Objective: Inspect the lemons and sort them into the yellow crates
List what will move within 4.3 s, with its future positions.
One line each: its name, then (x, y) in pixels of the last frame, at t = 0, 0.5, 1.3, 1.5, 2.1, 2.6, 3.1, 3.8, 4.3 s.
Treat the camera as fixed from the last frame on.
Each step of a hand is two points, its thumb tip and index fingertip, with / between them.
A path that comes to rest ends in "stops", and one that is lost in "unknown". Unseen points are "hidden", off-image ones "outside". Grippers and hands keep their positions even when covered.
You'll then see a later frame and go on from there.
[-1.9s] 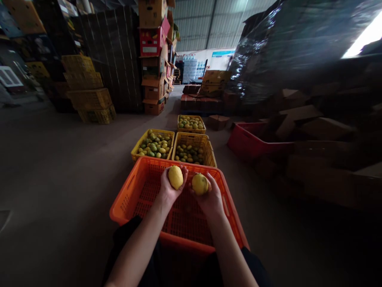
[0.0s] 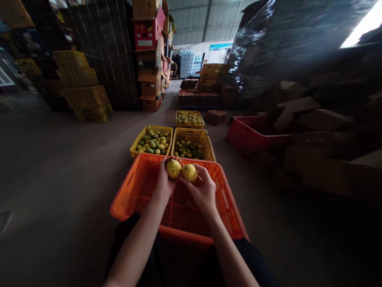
smooth yellow lemon: (190, 172) (196, 174) (199, 176) (197, 175) (197, 174) (196, 170) (204, 172) (205, 173) (203, 180)
spotted yellow lemon: (174, 168) (173, 166) (175, 171) (174, 170) (173, 171) (171, 165) (176, 162) (180, 158) (180, 168)
left hand: (167, 158)/(171, 157) (167, 162)/(173, 156) (170, 165)/(172, 156) (168, 164)/(171, 157) (168, 164)/(170, 158) (168, 164)/(173, 157) (170, 159)/(177, 157) (177, 155)/(180, 158) (189, 167)/(188, 166)
right hand: (182, 179)/(191, 166) (198, 167)/(196, 168) (206, 166)/(201, 161) (203, 165)/(200, 160) (200, 166)/(199, 160) (201, 166)/(197, 162) (206, 164)/(204, 166) (206, 171)/(205, 167) (204, 172)/(201, 170)

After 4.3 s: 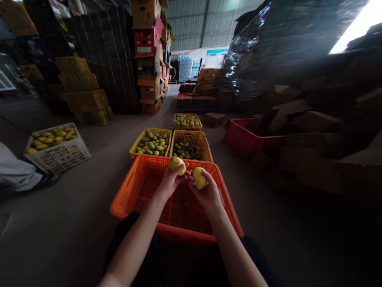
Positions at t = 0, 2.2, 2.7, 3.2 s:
smooth yellow lemon: (199, 178) (181, 199) (163, 144) hidden
spotted yellow lemon: (177, 166) (154, 173) (145, 170) (144, 171)
left hand: (186, 164)/(184, 164) (150, 167)/(153, 161) (141, 164)/(142, 161) (140, 165)/(141, 163)
right hand: (200, 169)/(197, 168) (180, 189)/(177, 191) (163, 143)/(161, 145) unknown

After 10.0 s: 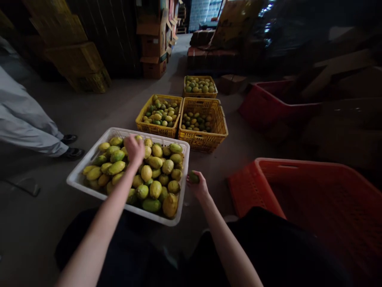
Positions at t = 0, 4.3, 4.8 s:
small green lemon: (193, 178) (208, 164) hidden
large yellow-green lemon: hidden (177, 159) (188, 167)
left hand: (138, 143)/(134, 139) (171, 149)/(182, 147) (182, 155)/(189, 151)
right hand: (196, 171)/(193, 174) (212, 149)/(206, 156) (185, 173)/(193, 149)

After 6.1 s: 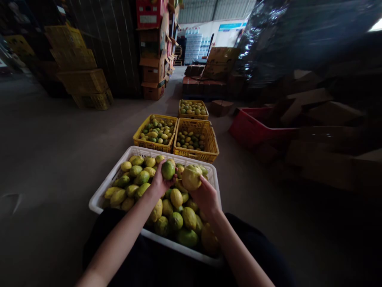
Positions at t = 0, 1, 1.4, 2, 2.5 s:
small green lemon: (168, 169) (175, 181) (172, 171) (177, 168) (181, 166)
large yellow-green lemon: (192, 178) (199, 189) (194, 180) (194, 177) (200, 172)
left hand: (166, 160)/(172, 164) (176, 167)/(184, 166) (169, 166)/(177, 165) unknown
right hand: (199, 175)/(194, 171) (205, 174)/(197, 177) (198, 173)/(190, 172) (195, 174)/(196, 171) (197, 176)/(204, 169)

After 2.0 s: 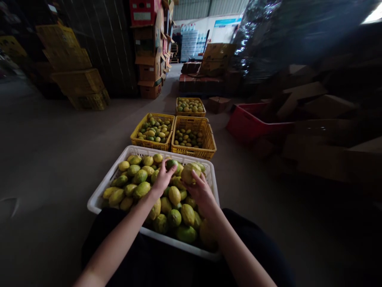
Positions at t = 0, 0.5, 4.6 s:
white crate of lemons: (156, 197) (156, 197) (165, 179)
large yellow-green lemon: (190, 174) (197, 169) hidden
right hand: (192, 171)/(193, 168) (193, 172)/(200, 166) (223, 209)/(223, 211)

